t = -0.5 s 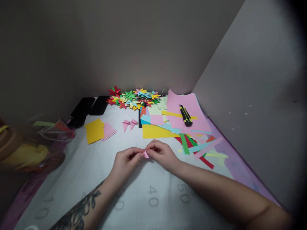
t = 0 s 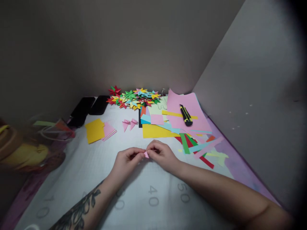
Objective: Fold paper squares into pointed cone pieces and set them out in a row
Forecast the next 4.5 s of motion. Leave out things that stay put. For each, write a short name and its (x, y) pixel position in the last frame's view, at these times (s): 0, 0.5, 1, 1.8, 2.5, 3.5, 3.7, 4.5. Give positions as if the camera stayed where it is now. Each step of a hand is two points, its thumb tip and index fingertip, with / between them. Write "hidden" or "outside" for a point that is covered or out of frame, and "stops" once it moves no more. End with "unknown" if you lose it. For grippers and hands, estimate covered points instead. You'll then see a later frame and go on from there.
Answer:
left hand: (144, 154)/(146, 154) (144, 154)/(146, 156) (145, 155)/(147, 158) (143, 150)/(144, 155) (145, 153)/(145, 155) (146, 153)/(145, 157) (147, 155)/(145, 153) (138, 150)/(139, 155)
right hand: (149, 151)/(148, 155) (148, 152)/(148, 157) (148, 153)/(148, 155) (148, 152)/(147, 153) (148, 152)/(149, 155) (149, 152)/(153, 150) (150, 153)/(154, 150) (151, 148)/(154, 147)

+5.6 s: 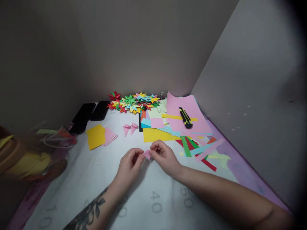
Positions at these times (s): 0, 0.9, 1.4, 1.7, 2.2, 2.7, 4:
folded pink paper cone: (147, 155) (148, 162) (148, 163) (147, 162) (127, 129) (117, 126) (120, 125)
pink paper square: (157, 123) (157, 123) (157, 123) (157, 123) (157, 123) (157, 123) (149, 156)
left hand: (143, 155)/(144, 156) (143, 158)/(144, 164) (141, 157)/(141, 161) (136, 153)/(136, 158) (137, 158)/(139, 162) (138, 162)/(140, 164) (135, 151)/(137, 147)
right hand: (150, 152)/(151, 151) (149, 156)/(148, 152) (149, 157)/(146, 152) (149, 157)/(148, 153) (132, 127)/(132, 125) (121, 122)/(119, 119) (150, 146)/(150, 150)

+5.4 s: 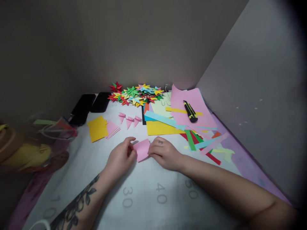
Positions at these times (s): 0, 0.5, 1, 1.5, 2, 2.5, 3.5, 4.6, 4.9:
left hand: (134, 150)/(136, 141) (137, 152)/(140, 150) (151, 169)/(153, 155) (152, 173)/(151, 157) (152, 174)/(151, 156) (152, 173)/(150, 156) (152, 173)/(150, 156) (143, 173)/(142, 160) (142, 168)/(141, 162)
right hand: (151, 152)/(148, 156) (152, 149)/(148, 150) (153, 148)/(151, 144) (154, 147)/(153, 142) (155, 146)/(153, 142) (155, 146)/(153, 142) (154, 157)/(150, 156) (155, 160)/(154, 156) (155, 155)/(156, 153)

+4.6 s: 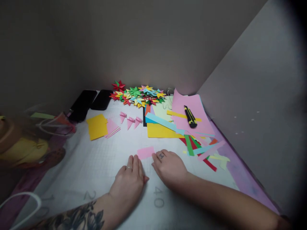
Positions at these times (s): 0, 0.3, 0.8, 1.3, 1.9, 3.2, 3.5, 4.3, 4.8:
left hand: (142, 175)/(140, 161) (140, 170)/(140, 164) (133, 154)/(140, 149) (136, 159)/(145, 158) (135, 162)/(146, 158) (140, 169)/(148, 163) (139, 168)/(148, 164) (140, 169)/(151, 159) (140, 170)/(150, 161)
right hand: (154, 163)/(152, 158) (154, 158)/(155, 156) (149, 156)/(145, 147) (151, 153)/(149, 155) (155, 154)/(151, 158) (154, 152)/(154, 154) (153, 149)/(153, 152) (152, 149)/(152, 152) (158, 149)/(158, 147)

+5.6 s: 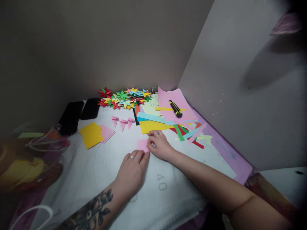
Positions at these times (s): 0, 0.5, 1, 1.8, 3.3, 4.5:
left hand: (140, 165)/(149, 154) (140, 165)/(149, 155) (140, 164)/(149, 154) (134, 157)/(143, 148) (136, 154)/(140, 156) (135, 150)/(136, 154)
right hand: (149, 144)/(149, 146) (149, 144)/(149, 146) (149, 147)/(149, 141) (156, 148)/(149, 152) (150, 150)/(142, 145) (150, 158)/(141, 156)

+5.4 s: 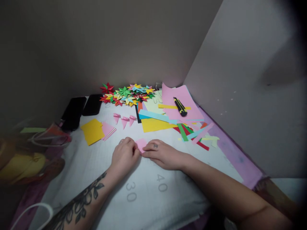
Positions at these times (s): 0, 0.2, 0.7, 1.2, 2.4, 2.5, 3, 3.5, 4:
right hand: (150, 158)/(141, 157) (150, 159)/(140, 156) (150, 162)/(142, 157) (152, 160)/(143, 155) (145, 146)/(146, 149) stops

